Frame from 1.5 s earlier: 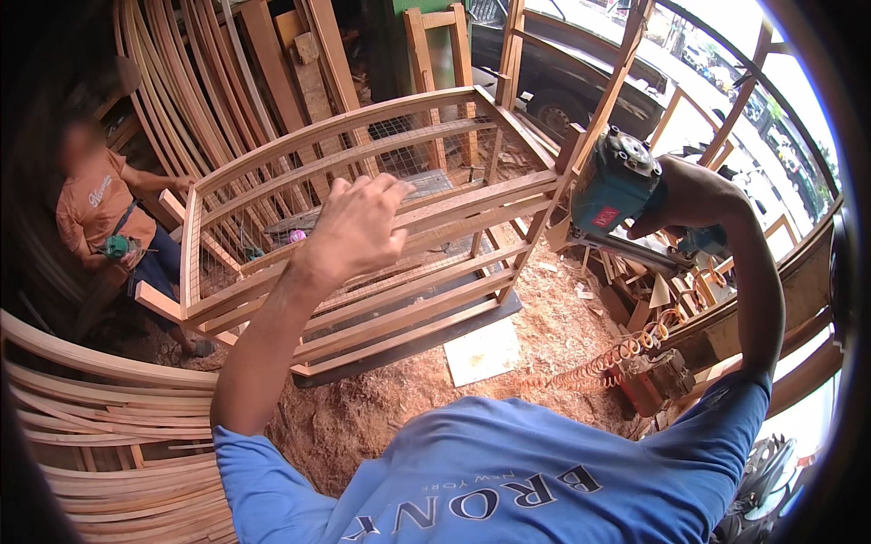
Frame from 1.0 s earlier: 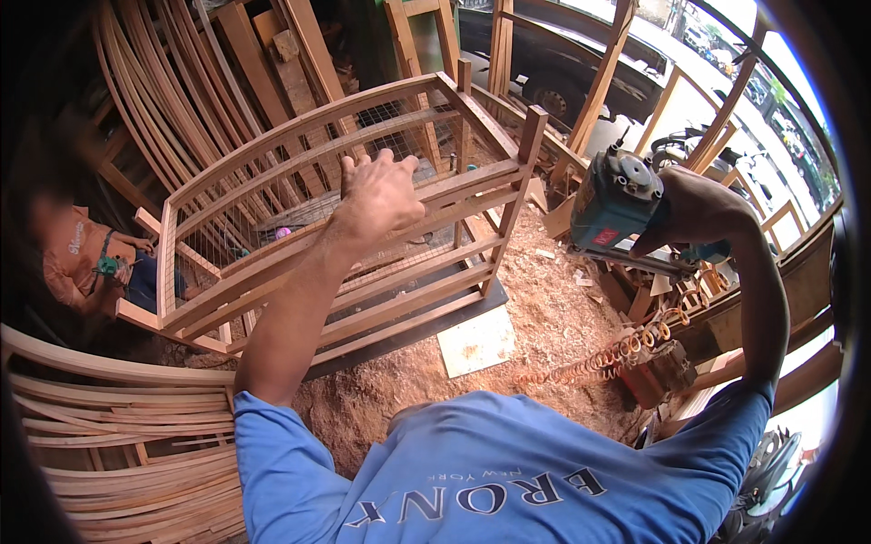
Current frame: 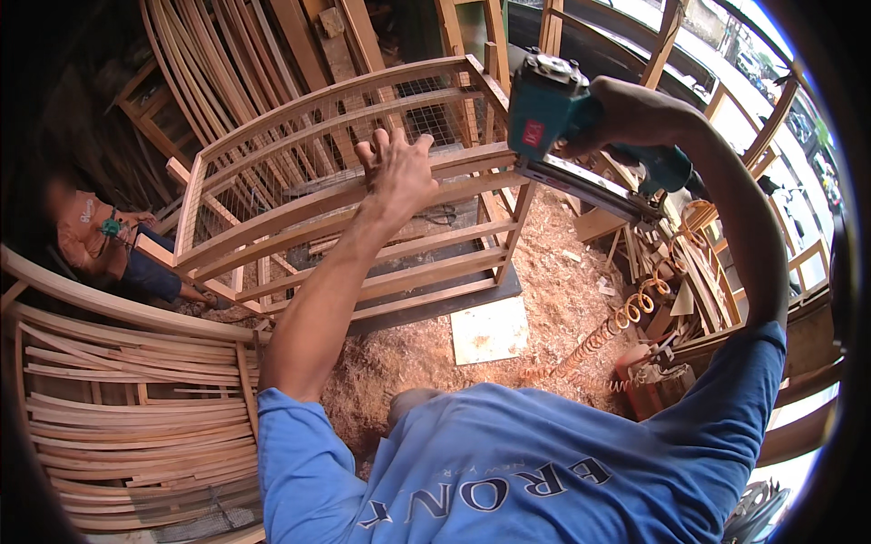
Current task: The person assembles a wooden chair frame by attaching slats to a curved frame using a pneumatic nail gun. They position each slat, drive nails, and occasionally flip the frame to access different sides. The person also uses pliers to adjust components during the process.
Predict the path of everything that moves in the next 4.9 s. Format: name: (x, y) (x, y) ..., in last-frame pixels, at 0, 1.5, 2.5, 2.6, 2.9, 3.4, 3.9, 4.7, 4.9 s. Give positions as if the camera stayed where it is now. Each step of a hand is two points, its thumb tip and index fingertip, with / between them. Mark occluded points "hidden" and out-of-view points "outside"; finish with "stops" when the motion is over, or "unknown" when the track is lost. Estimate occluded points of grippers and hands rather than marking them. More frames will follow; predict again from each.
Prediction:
teal pneumatic nail gun: (565, 125) (478, 97) (662, 223) (663, 220) (638, 171) (576, 92) (551, 95) (613, 194) (574, 193)
left hand: (417, 182)/(425, 143) (437, 179)/(430, 150) (468, 171)/(466, 145) (465, 172)/(465, 148) (464, 162)/(475, 146) (470, 168)/(485, 148) (476, 165)/(488, 150) (457, 171)/(453, 143) (343, 211)/(325, 172)
right hand: (570, 154)/(579, 142) (479, 123)/(496, 115) (664, 253)/(676, 246) (662, 253)/(675, 245) (642, 200)/(657, 191) (572, 117)/(586, 107) (550, 120)/(561, 111) (631, 228)/(625, 187) (589, 234)/(582, 189)

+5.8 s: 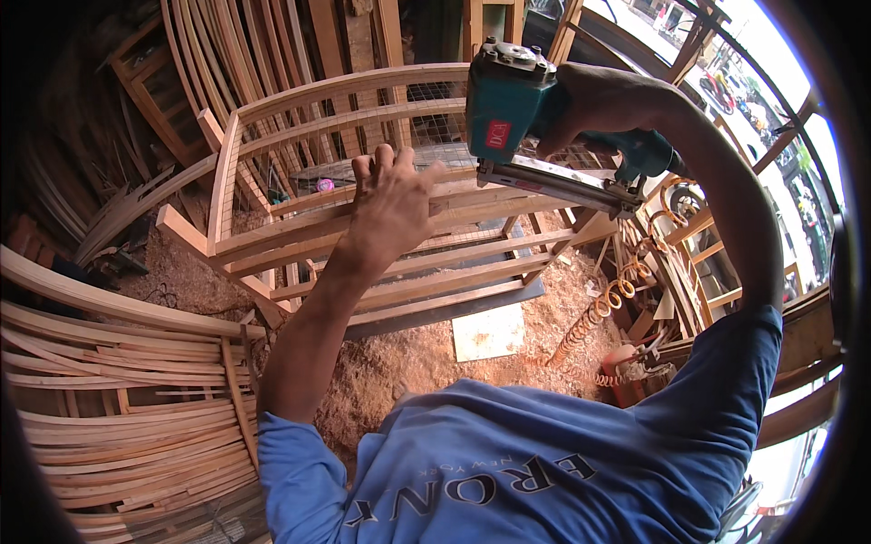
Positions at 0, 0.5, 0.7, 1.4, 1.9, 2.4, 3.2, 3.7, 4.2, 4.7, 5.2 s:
teal pneumatic nail gun: (528, 120) (528, 118) (528, 118) (595, 136) (517, 320) (547, 272) (435, 118) (458, 79) (277, 127) (270, 153) (362, 163)
left hand: (433, 209)/(432, 178) (424, 205)/(436, 186) (426, 207)/(433, 187) (426, 205)/(431, 171) (319, 248)/(309, 208) (325, 240)/(317, 202) (294, 228)/(311, 207) (293, 233)/(304, 200) (245, 259)/(216, 247) (250, 257)/(209, 203) (222, 228)/(223, 185)
right hand: (544, 149)/(560, 134) (538, 145)/(554, 136) (540, 149)/(556, 138) (602, 172)/(606, 151) (521, 348)/(529, 327) (542, 317)/(548, 264) (449, 146)/(478, 142) (470, 109)/(480, 94) (285, 154)/(321, 138) (283, 187)/(291, 151) (376, 230)/(381, 141)

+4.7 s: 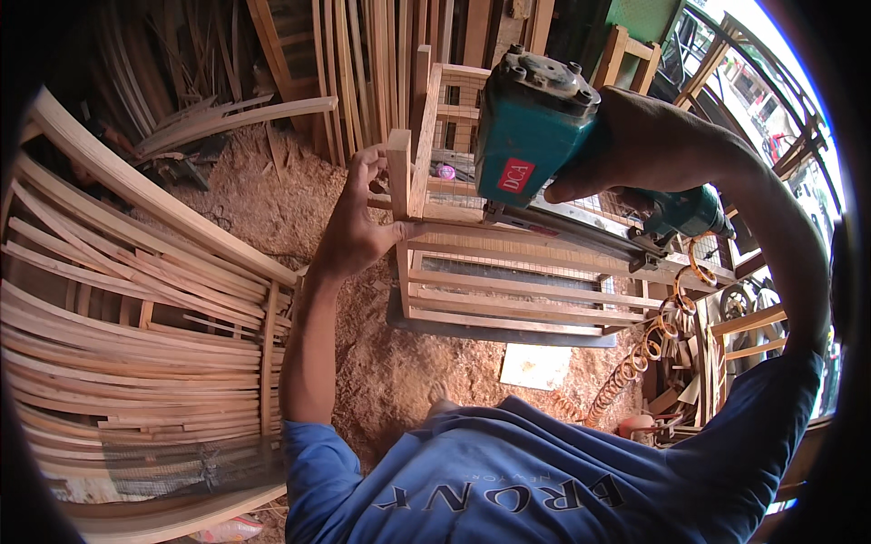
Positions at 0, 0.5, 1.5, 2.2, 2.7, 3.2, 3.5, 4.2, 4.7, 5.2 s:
teal pneumatic nail gun: (547, 147) (641, 214) (558, 154) (561, 149) (612, 139) (646, 400) (607, 405) (578, 403) (583, 409) (581, 389)
left hand: (428, 232)/(397, 151) (459, 196)/(471, 147) (408, 215)/(405, 200) (412, 232)/(413, 223) (411, 234)/(422, 222) (470, 241)/(492, 209) (453, 237)/(469, 209) (622, 243)/(591, 205) (652, 251)/(632, 199) (653, 206)/(624, 153)
right hand: (562, 193)/(560, 155) (651, 284)/(649, 198) (560, 201)/(574, 175) (575, 198)/(571, 137) (641, 239)/(645, 189) (634, 415)/(643, 408) (594, 415)/(602, 415) (570, 413)/(575, 415) (573, 417)/(578, 417) (576, 396)/(579, 396)

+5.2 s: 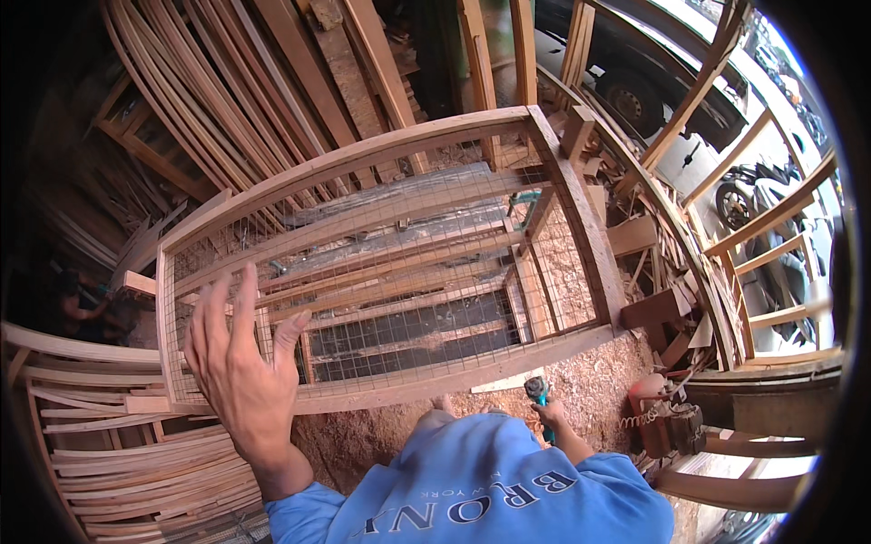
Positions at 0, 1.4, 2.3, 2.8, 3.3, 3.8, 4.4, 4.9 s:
teal pneumatic nail gun: (539, 396) (661, 483) (631, 492) (645, 491) outside outside outside outside
left hand: (335, 318)/(274, 267) (548, 439)/(552, 431) (660, 397)/(675, 389) (668, 394)/(677, 390) (657, 388)/(655, 389) (649, 456)/(646, 457) (626, 477)/(620, 477) (586, 470)/(580, 470)
right hand: (531, 407)/(540, 403) (641, 475)/(649, 476) (628, 482)/(625, 489) (641, 480)/(634, 489) outside outside (591, 426)/(585, 422) (569, 299)/(568, 301)

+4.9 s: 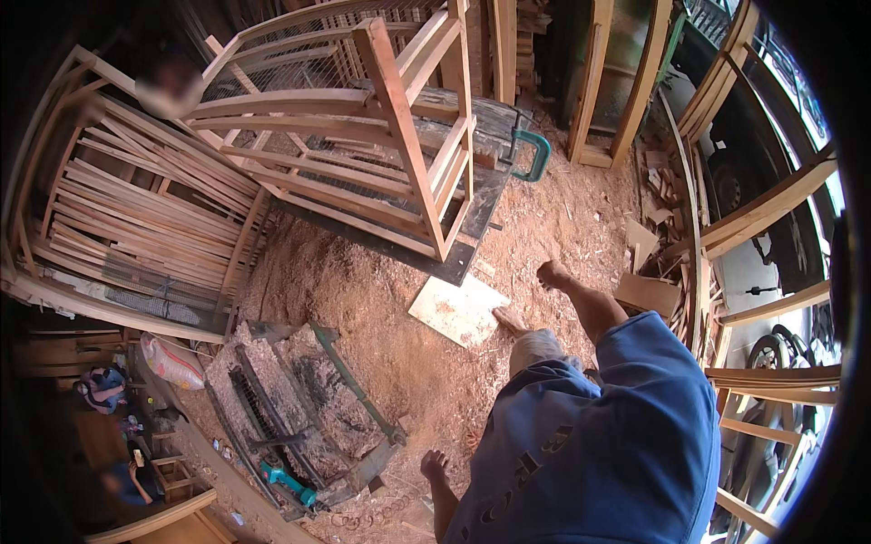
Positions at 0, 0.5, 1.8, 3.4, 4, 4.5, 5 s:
large dark metal shears: hidden hidden (454, 348) (326, 160) (331, 137) (336, 150) (340, 142)
left hand: (433, 450)/(429, 448) (477, 396)/(471, 395) (426, 420)/(426, 414) (216, 116)/(222, 105) stops
right hand: (535, 276)/(534, 279) (454, 187)/(451, 178) (460, 372)/(450, 353) (343, 164)/(322, 144) (350, 139)/(327, 113) (356, 154)/(331, 130) (362, 137)/(341, 120)

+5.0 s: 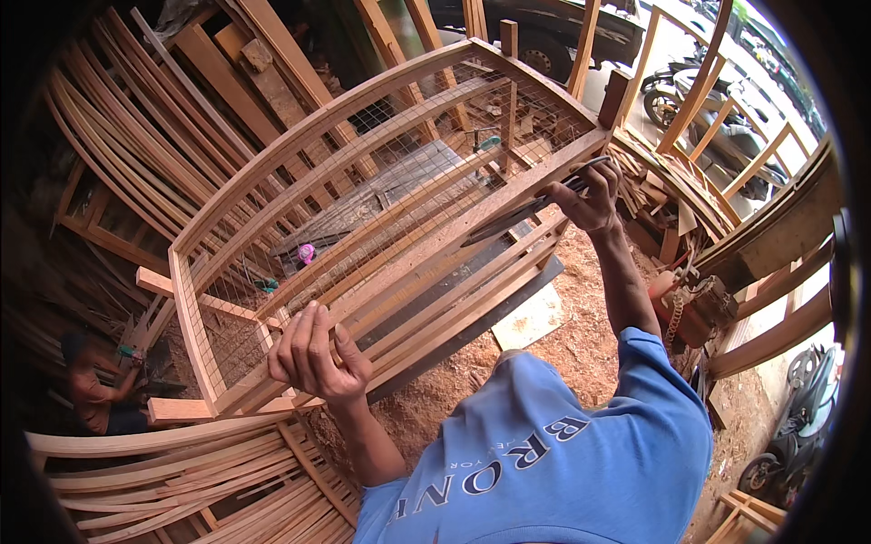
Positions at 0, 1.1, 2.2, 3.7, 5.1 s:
large dark metal shears: (536, 205) (534, 213) (547, 219) (543, 220) (542, 233)
right hand: (541, 189)/(543, 178) (538, 195)/(533, 183) (548, 197)/(549, 176) (551, 204)/(547, 168) (560, 206)/(558, 192)

